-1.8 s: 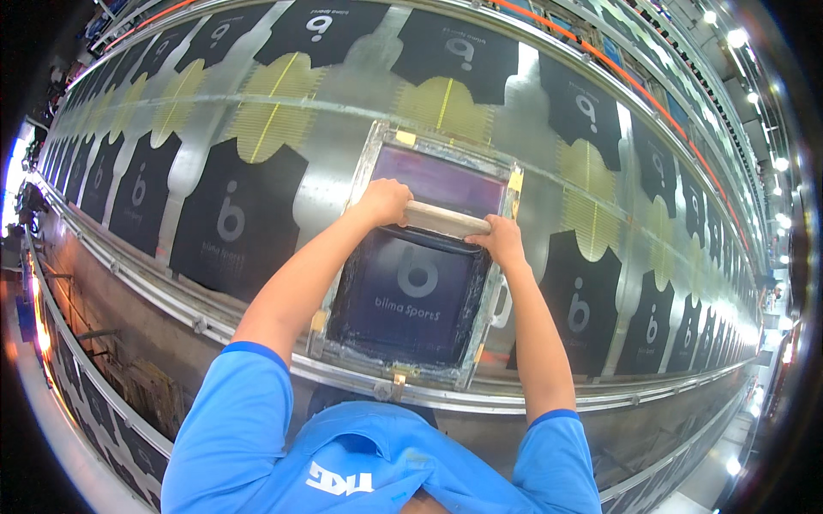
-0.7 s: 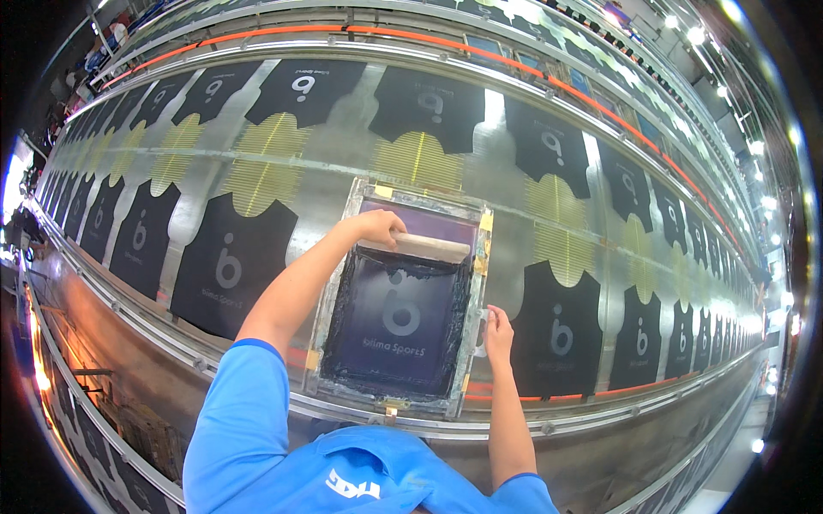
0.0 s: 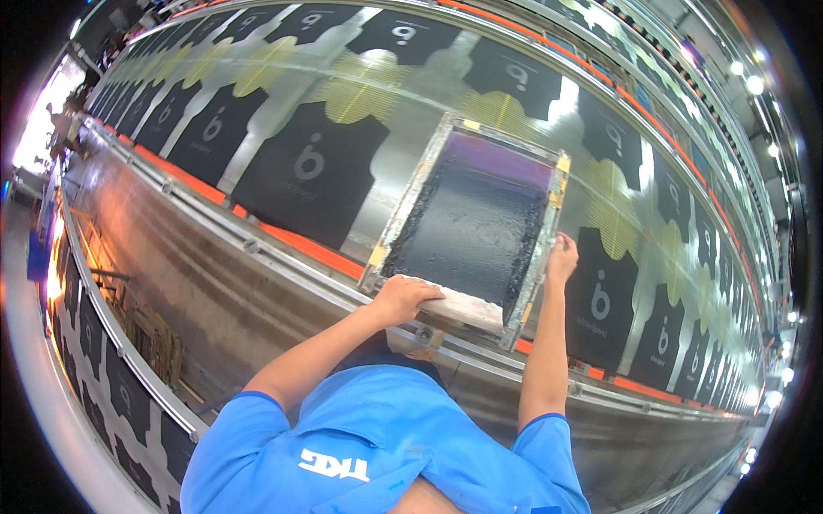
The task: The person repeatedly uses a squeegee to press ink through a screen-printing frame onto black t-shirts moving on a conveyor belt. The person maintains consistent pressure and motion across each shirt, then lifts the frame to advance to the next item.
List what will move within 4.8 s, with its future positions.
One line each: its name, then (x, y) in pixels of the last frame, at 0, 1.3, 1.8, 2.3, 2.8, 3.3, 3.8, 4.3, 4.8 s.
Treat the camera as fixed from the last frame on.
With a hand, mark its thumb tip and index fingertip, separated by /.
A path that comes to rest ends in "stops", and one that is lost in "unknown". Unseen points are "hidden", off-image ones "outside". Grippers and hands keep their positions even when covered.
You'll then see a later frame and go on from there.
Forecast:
wooden-handled squeegee: (449, 306) (362, 114) (348, 146) (313, 201) (371, 115) (307, 208) (360, 119) (353, 135) (296, 212)
metal screen-printing frame: (472, 229) (334, 168) stops
left hand: (422, 303)/(443, 294) (332, 121)/(339, 111) (318, 146)/(320, 136) (285, 194)/(286, 185) (339, 117)/(344, 108) (280, 200)/(286, 194) (328, 121)/(332, 112) (322, 135)/(325, 126) (274, 207)/(275, 195)
right hand: (562, 240)/(560, 236) (388, 130)/(400, 109) (367, 163)/(385, 156) (335, 214)/(348, 208) (387, 131)/(405, 126) (334, 222)/(338, 213) (379, 135)/(397, 129) (370, 152)/(389, 146) (318, 230)/(329, 220)

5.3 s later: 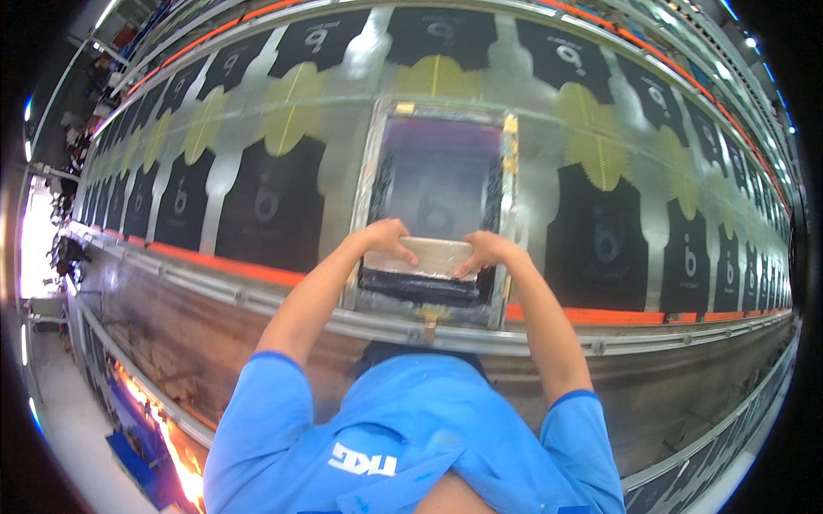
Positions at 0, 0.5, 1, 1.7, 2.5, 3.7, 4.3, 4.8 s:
wooden-handled squeegee: (431, 256) (450, 155) (434, 291) (292, 262) (256, 251) (279, 203) (280, 176) (290, 162)
metal screen-printing frame: (437, 213) (438, 217) (442, 210) (321, 191) (296, 195) (284, 198) stops
left hand: (413, 260)/(404, 243) (424, 164)/(431, 149) (406, 301)/(424, 283) (273, 268)/(270, 258) (237, 256)/(240, 249) (255, 212)/(256, 203) (256, 189)/(258, 180) (265, 172)/(267, 162)
right hand: (462, 271)/(470, 250) (519, 215)/(518, 213) (522, 196)/(524, 190) (382, 182)/(385, 180) (343, 183)/(352, 181) (299, 211)/(310, 200) (302, 184)/(312, 173) (307, 169)/(322, 158)

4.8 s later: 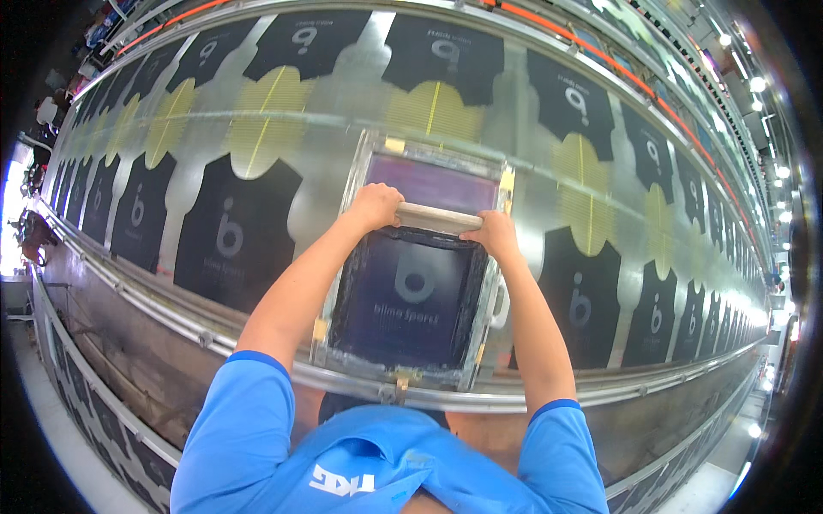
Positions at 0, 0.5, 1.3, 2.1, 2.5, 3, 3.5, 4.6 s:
wooden-handled squeegee: (437, 220) (406, 341) (440, 210) (414, 329) (424, 311) (431, 200) (429, 327) (240, 296)
metal screen-printing frame: (418, 262) (418, 262) (418, 262) (418, 262) (418, 262) (414, 260) (435, 244) (269, 213)
left hand: (396, 225)/(396, 209) (370, 339)/(373, 331) (398, 216)/(397, 202) (396, 338)/(379, 320) (405, 321)/(393, 294) (415, 213)/(418, 195) (399, 329)/(414, 318) (221, 297)/(218, 287)
right hand: (464, 237)/(481, 226) (441, 350)/(448, 341) (464, 227)/(482, 214) (437, 340)/(446, 325) (444, 320)/(455, 304) (508, 268)/(508, 265) (526, 240)/(524, 237) (343, 228)/(350, 219)

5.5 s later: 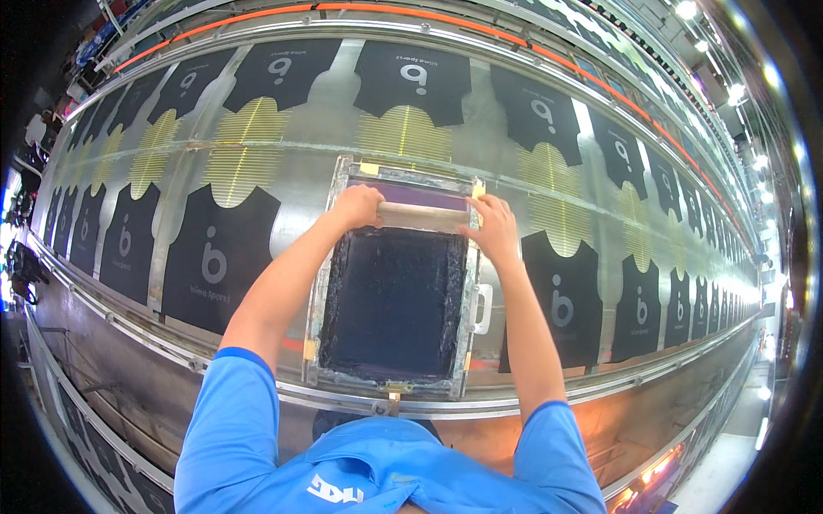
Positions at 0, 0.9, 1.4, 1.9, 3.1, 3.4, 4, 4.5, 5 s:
wooden-handled squeegee: (419, 217) (393, 356) (421, 215) (401, 330) (405, 293) (394, 358) (415, 219) (408, 296) (360, 361)
metal screen-printing frame: (400, 280) (400, 280) (400, 280) (400, 280) (400, 280) (400, 280) (401, 278) (405, 271) (367, 267)
left hand: (377, 227)/(377, 211) (358, 353)/(361, 347) (382, 226)/(380, 211) (361, 331)/(362, 324) (367, 299)/(363, 290) (355, 359)/(358, 351) (383, 231)/(391, 209) (373, 307)/(392, 292) (332, 366)/(339, 351)
right hand: (461, 233)/(471, 206) (433, 357)/(435, 349) (446, 232)/(463, 218) (436, 335)/(441, 326) (436, 303)/(447, 292) (433, 362)/(433, 350) (487, 287)/(490, 281) (489, 268)/(487, 263) (462, 257)/(460, 253)

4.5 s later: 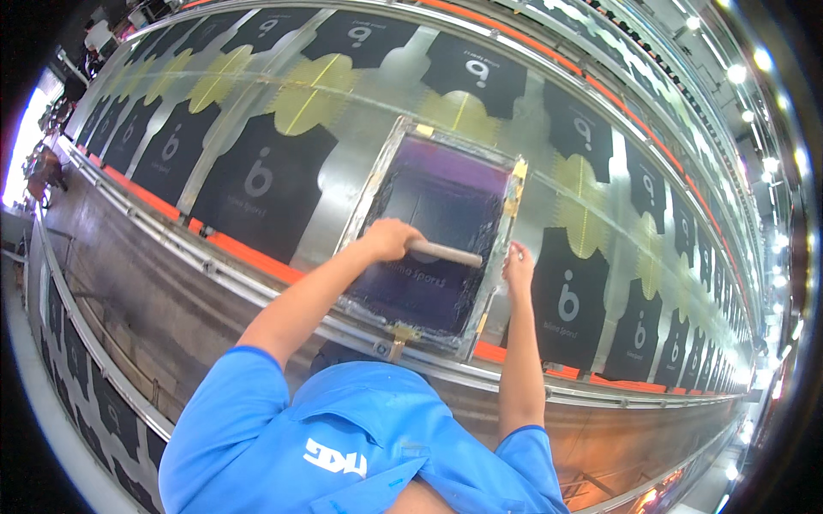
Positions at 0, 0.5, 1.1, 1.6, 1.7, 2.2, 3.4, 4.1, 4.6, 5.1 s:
wooden-handled squeegee: (435, 249) (376, 297) (238, 241) (238, 188) (254, 185) (271, 201) (248, 211) (297, 123) (264, 184) (259, 187)
metal screen-printing frame: (433, 235) (400, 222) (279, 178) (274, 183) (276, 180) (272, 180) stops
left hand: (400, 251)/(421, 242) (347, 297)/(358, 283) (214, 243)/(226, 233) (235, 164)/(246, 166) (254, 159)/(264, 164) (273, 180)/(278, 185) (225, 206)/(228, 201) (268, 130)/(276, 118) (237, 185)/(240, 176) (233, 187)/(233, 179)
right hand: (512, 246)/(510, 243) (491, 228)/(489, 225) (341, 186)/(344, 185) (332, 179)/(339, 181) (332, 179)/(340, 182) (331, 187)/(339, 189) (271, 224)/(277, 215) (312, 136)/(335, 128) (280, 197)/(298, 191) (277, 200)/(293, 193)

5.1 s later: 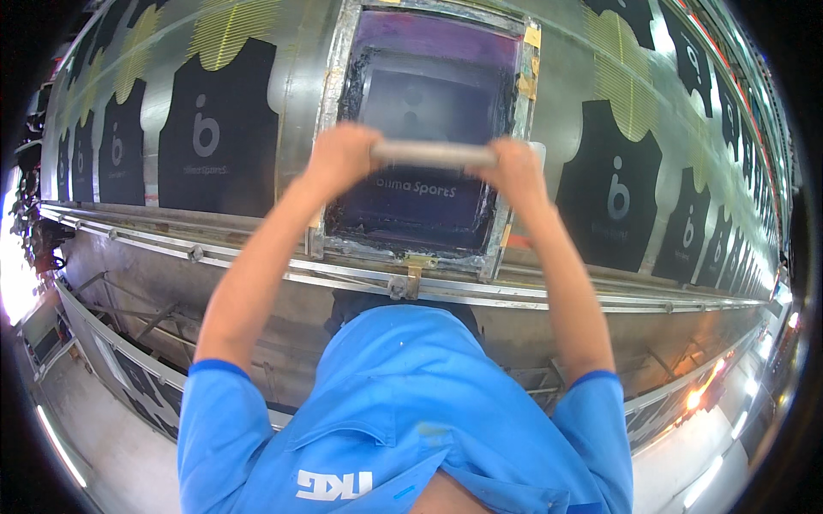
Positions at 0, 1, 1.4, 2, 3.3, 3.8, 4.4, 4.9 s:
wooden-handled squeegee: (432, 154) (420, 196) (414, 207) (455, 68) (244, 201) (206, 188) (240, 44) (225, 162)
metal screen-printing frame: (426, 132) (426, 132) (426, 132) (426, 132) (271, 106) (248, 113) (252, 121) (252, 121)
left hand: (382, 161)/(375, 147) (373, 201)/(369, 188) (393, 220)/(370, 199) (421, 74)/(409, 51) (228, 214)/(218, 199) (184, 200)/(187, 187) (211, 68)/(217, 52) (200, 172)/(199, 164)
right hand: (472, 170)/(491, 158) (460, 211)/(474, 200) (444, 228)/(463, 209) (544, 141)/(547, 138) (356, 95)/(357, 92) (313, 106)/(317, 101) (267, 52)/(283, 25) (251, 169)/(258, 155)

